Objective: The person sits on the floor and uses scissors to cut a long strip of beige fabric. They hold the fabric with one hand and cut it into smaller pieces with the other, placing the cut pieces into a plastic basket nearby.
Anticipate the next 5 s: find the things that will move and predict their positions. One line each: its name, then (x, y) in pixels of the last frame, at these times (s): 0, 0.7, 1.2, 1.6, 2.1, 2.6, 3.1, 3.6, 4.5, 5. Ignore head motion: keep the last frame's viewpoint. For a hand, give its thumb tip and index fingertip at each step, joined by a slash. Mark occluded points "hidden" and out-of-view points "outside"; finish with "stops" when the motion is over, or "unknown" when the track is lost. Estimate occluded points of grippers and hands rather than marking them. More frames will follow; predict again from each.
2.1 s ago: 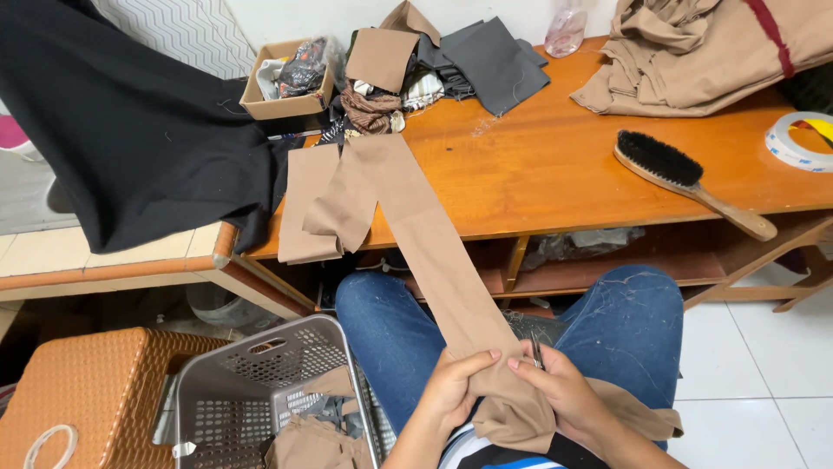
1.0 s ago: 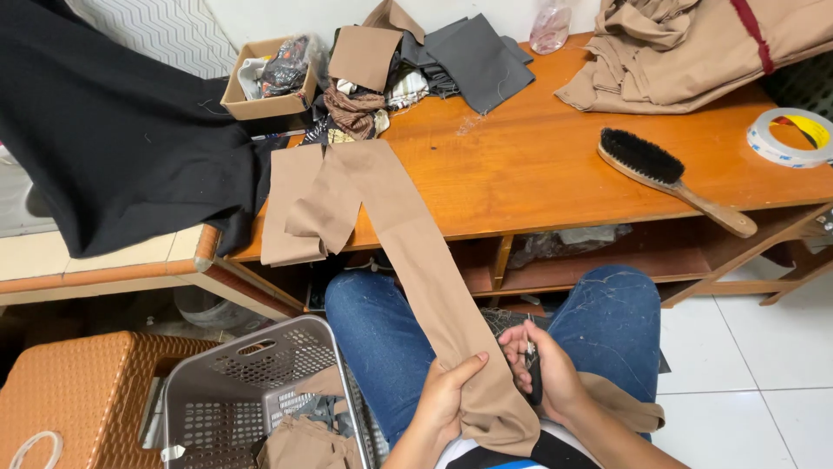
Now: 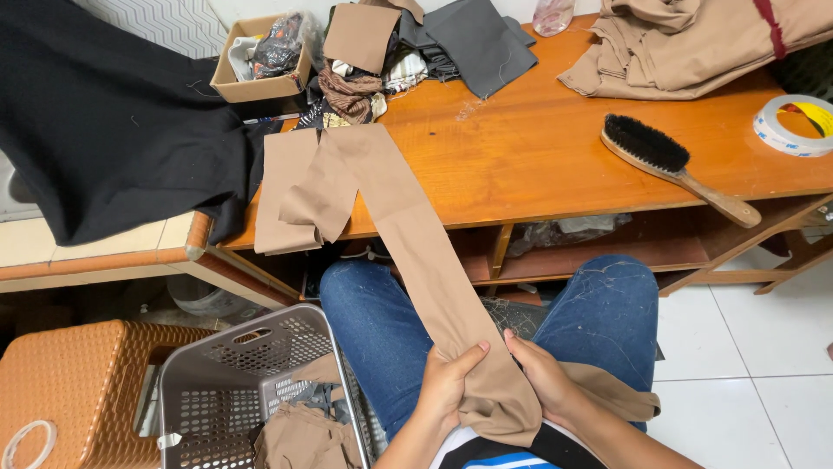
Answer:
small black scissors: (517, 361) hidden hidden hidden hidden hidden hidden hidden (557, 343) (552, 380)
left hand: (486, 342)/(479, 327) (487, 342)/(483, 329) (488, 342)/(482, 331) (487, 342)/(483, 331) (487, 342)/(485, 331) (489, 346)/(485, 333) (490, 347)/(488, 332) (492, 349)/(490, 334) (458, 325)/(489, 309) (469, 347)/(499, 338)
right hand: (504, 330)/(478, 346) (503, 329)/(480, 346) (505, 330)/(479, 347) (504, 329)/(486, 350) (504, 329)/(479, 346) (503, 327)/(477, 341) (502, 328)/(477, 343) (503, 326)/(478, 342) (540, 331)/(543, 353) (542, 333)/(535, 367)

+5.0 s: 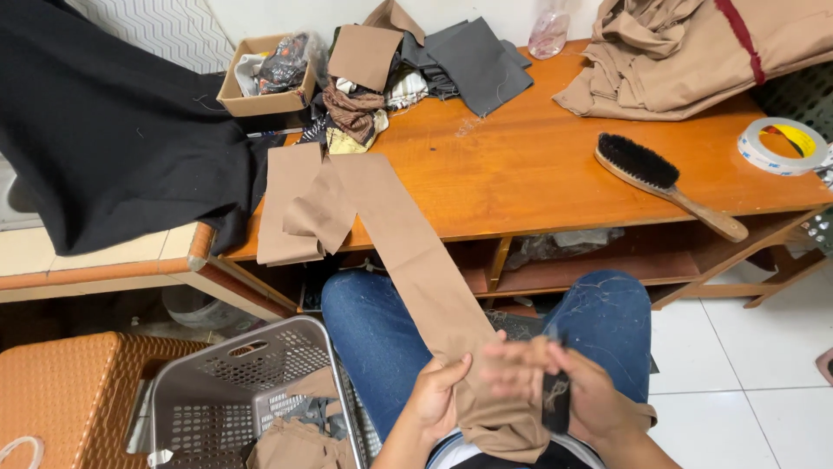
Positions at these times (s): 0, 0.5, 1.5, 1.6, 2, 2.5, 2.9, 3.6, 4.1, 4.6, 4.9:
long beige fabric strip: (432, 287) (443, 287) (453, 296) (452, 296) (454, 300) (440, 301) (442, 300) stops
small black scissors: (556, 388) (536, 355) (546, 360) (547, 360) (546, 371) (524, 384) (522, 383) (520, 382) (520, 382) (525, 384) (527, 386)
left hand: (473, 357)/(501, 348) (482, 375)/(497, 356) (476, 337)/(477, 317) (482, 334)/(484, 320) (509, 357)/(504, 338) (502, 347)/(493, 343) (503, 346)/(492, 339) (505, 347)/(493, 336) (505, 350)/(498, 350) (509, 352)/(496, 335) (510, 351)/(504, 340)
right hand: (544, 342)/(538, 376) (502, 354)/(534, 357) (508, 367)/(542, 371) (506, 370)/(542, 373) (555, 335)/(533, 363) (520, 355)/(500, 377) (515, 356)/(510, 388) (514, 353)/(507, 385) (514, 352)/(507, 384) (516, 349)/(514, 387) (514, 348)/(514, 391)

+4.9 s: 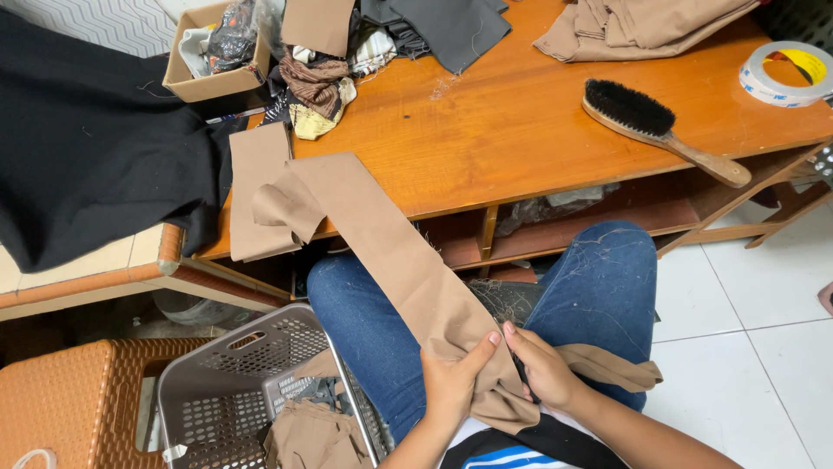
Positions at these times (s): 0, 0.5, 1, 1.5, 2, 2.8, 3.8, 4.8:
left hand: (496, 333)/(489, 320) (497, 334)/(488, 320) (497, 335)/(488, 319) (488, 327)/(488, 310) (455, 333)/(467, 296) (483, 325)/(483, 307) (493, 331)/(481, 317) (495, 330)/(487, 316)
right hand: (503, 325)/(505, 369) (503, 325)/(505, 370) (503, 322)/(507, 368) (518, 322)/(491, 352) (498, 359)/(506, 364) (505, 322)/(499, 351) (505, 319)/(494, 350) (510, 318)/(500, 348)

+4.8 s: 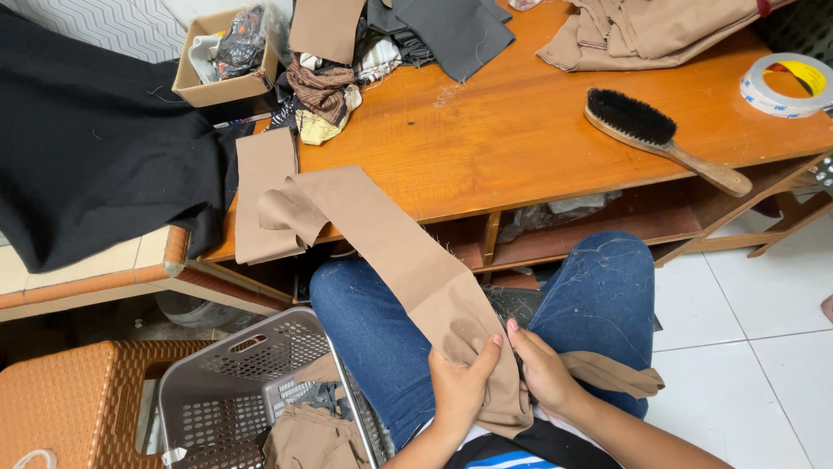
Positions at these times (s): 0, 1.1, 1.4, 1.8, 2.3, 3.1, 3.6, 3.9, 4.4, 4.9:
long beige fabric strip: (442, 298) (447, 300) (446, 301) (444, 302) (449, 304) (450, 303) (450, 302) (449, 303) (468, 302) (460, 300)
small black scissors: (517, 358) (517, 358) (518, 357) (513, 358) (516, 357) (522, 344) (536, 295) (553, 282) (543, 318) (535, 337)
left hand: (497, 335)/(488, 321) (503, 339)/(497, 326) (502, 342)/(497, 331) (501, 345)/(498, 334) (505, 349)/(497, 331) (503, 351)/(499, 338) (501, 353)/(492, 335) (498, 351)/(487, 333) (461, 340)/(485, 327) (428, 304)/(453, 284)
right hand: (511, 323)/(502, 354) (508, 317)/(472, 334) (510, 315)/(501, 347) (506, 315)/(499, 353) (507, 314)/(506, 353) (509, 311)/(508, 337) (512, 286)/(511, 298) (530, 274)/(520, 269) (517, 321)/(516, 327) (516, 348)/(517, 349)

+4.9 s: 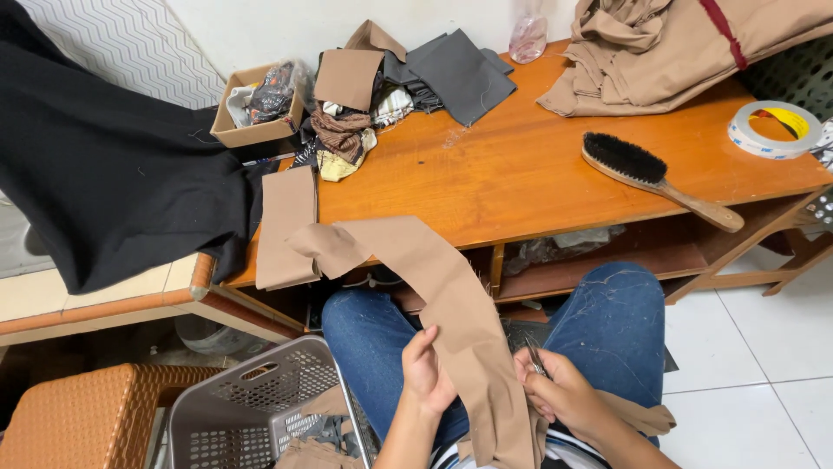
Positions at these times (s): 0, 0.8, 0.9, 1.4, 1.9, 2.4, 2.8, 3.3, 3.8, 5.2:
long beige fabric strip: (466, 328) (453, 339) (453, 343) (453, 347) (458, 345) (449, 349) (447, 348) (448, 348) (427, 351) (454, 354)
small black scissors: (539, 366) (554, 390) (555, 394) (567, 379) (568, 361) (561, 381) (568, 368) (559, 375) (603, 355) (531, 408)
left hand: (435, 331)/(459, 313) (457, 361)/(498, 347) (487, 383)/(471, 337) (500, 385)/(506, 358) (500, 393)/(490, 354) (484, 375)/(485, 338) (467, 368)/(480, 335) (465, 368)/(491, 340) (424, 350)/(446, 319) (500, 388)/(473, 353)
right hand: (521, 377)/(521, 378) (531, 388)/(537, 400) (532, 391)/(537, 402) (539, 382)/(533, 379) (538, 360)/(531, 367) (531, 380)/(528, 385) (538, 366)/(540, 378) (526, 375)/(522, 379) (576, 344)/(573, 353) (526, 378)/(487, 380)

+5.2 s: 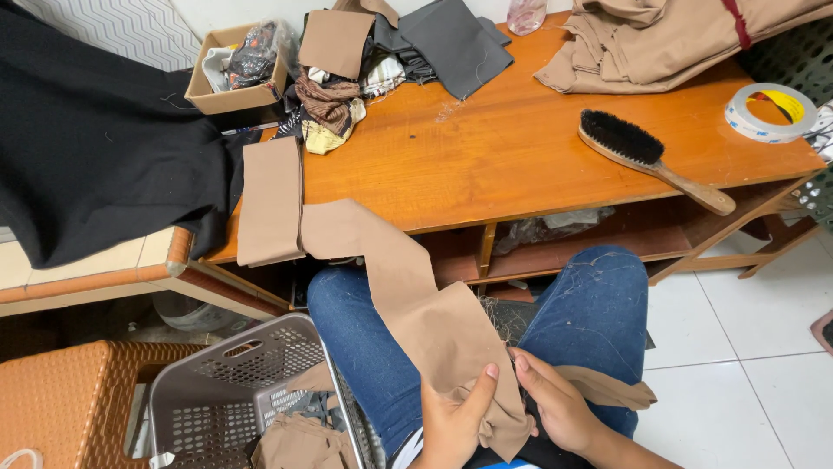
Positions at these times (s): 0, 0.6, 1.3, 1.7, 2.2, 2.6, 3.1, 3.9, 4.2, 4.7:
long beige fabric strip: (445, 332) (445, 332) (446, 330) (449, 332) (450, 330) (453, 329) (456, 331) (461, 333) stops
right hand: (516, 357)/(477, 358) (513, 355)/(482, 365) (511, 351)/(479, 368) (515, 350)/(481, 348) (513, 344)/(479, 352) (515, 345)/(483, 350) (514, 344)/(485, 355) (516, 342)/(494, 362) (518, 339)/(492, 358) (517, 338)/(491, 355)

